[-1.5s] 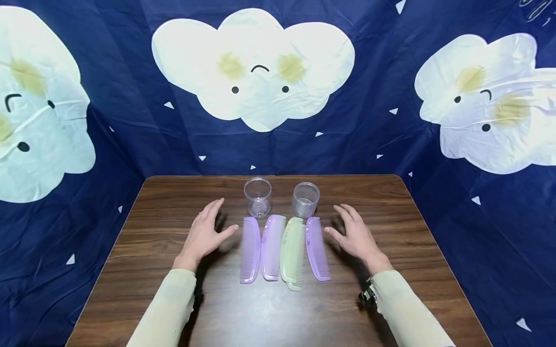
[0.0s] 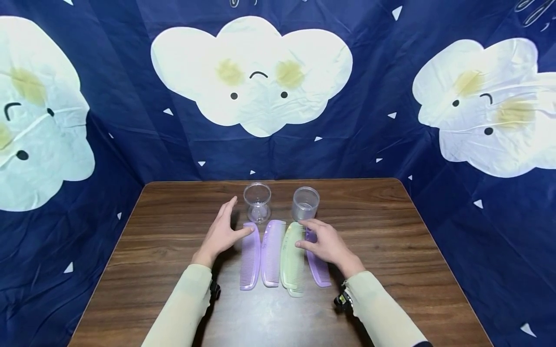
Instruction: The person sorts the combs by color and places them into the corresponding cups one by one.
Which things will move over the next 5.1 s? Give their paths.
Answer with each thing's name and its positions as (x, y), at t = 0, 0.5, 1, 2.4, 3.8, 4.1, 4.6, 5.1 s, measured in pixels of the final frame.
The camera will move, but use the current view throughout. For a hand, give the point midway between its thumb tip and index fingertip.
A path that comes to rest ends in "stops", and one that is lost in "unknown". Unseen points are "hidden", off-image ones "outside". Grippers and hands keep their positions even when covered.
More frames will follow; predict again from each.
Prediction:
left hand: (237, 213) (242, 209) (244, 206) (246, 201) stops
right hand: (290, 233) (284, 236) (275, 236) (259, 229) (262, 233) (265, 232) (274, 226) (278, 228)

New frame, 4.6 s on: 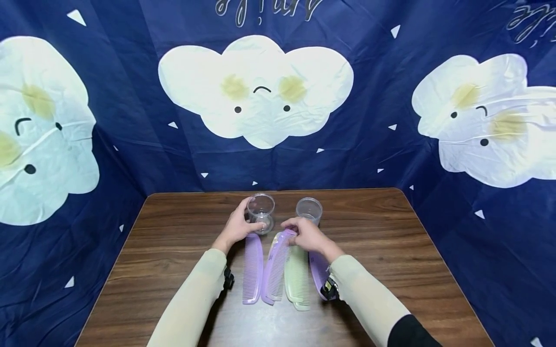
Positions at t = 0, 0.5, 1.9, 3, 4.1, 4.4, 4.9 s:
purple comb: (276, 264) (279, 265) (284, 250) (290, 218) (283, 191) (280, 189) (278, 191)
right hand: (277, 236) (281, 239) (290, 229) (298, 200) (292, 175) (288, 176) (282, 176)

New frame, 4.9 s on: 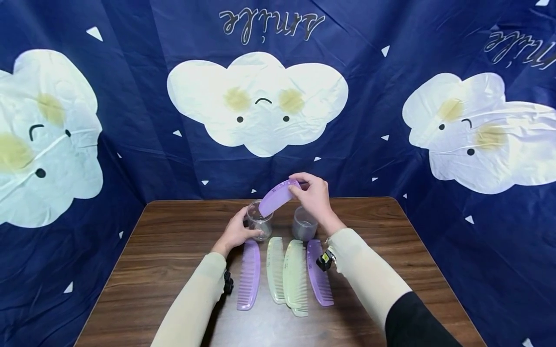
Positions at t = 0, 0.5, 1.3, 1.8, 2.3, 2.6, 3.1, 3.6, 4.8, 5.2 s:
purple comb: (278, 196) (275, 197) (269, 201) (268, 206) stops
right hand: (282, 182) (279, 178) (271, 182) (266, 187) (263, 187) (263, 187) (265, 189) (274, 199) (271, 225) (268, 233)

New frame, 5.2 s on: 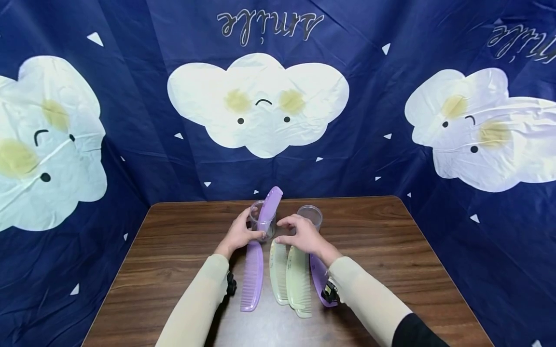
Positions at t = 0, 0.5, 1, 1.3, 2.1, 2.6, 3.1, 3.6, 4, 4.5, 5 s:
right hand: (270, 233) (264, 244) (259, 255) (256, 259) (245, 272) (244, 275) (242, 277) (241, 292) (239, 296) (241, 300) (243, 302)

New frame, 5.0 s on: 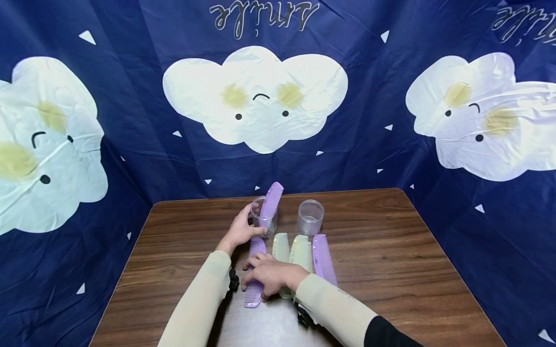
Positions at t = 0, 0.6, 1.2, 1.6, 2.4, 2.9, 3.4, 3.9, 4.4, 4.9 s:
purple comb: (255, 272) (257, 272) (257, 270) (255, 271) (256, 269) (257, 265) (258, 264) (260, 256) (263, 251) (266, 251)
right hand: (245, 297) (245, 297) (247, 292) (250, 291) (246, 286) (247, 280) (247, 273) (243, 258) (246, 254) (251, 256)

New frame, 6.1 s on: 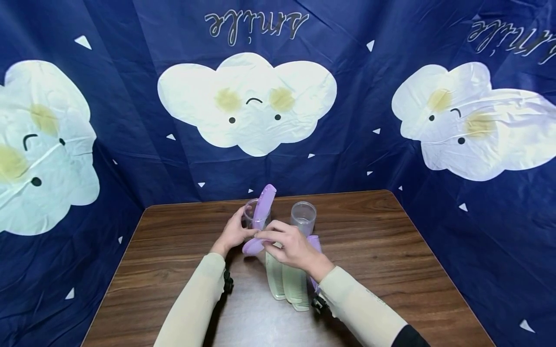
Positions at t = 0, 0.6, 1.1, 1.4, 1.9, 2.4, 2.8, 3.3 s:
purple comb: (263, 242) (267, 232) (269, 222) (270, 214) (272, 202) (271, 194) (270, 195) (266, 198)
right hand: (252, 241) (265, 225) (271, 212) (275, 204) (279, 190) (278, 182) (272, 180) (264, 184)

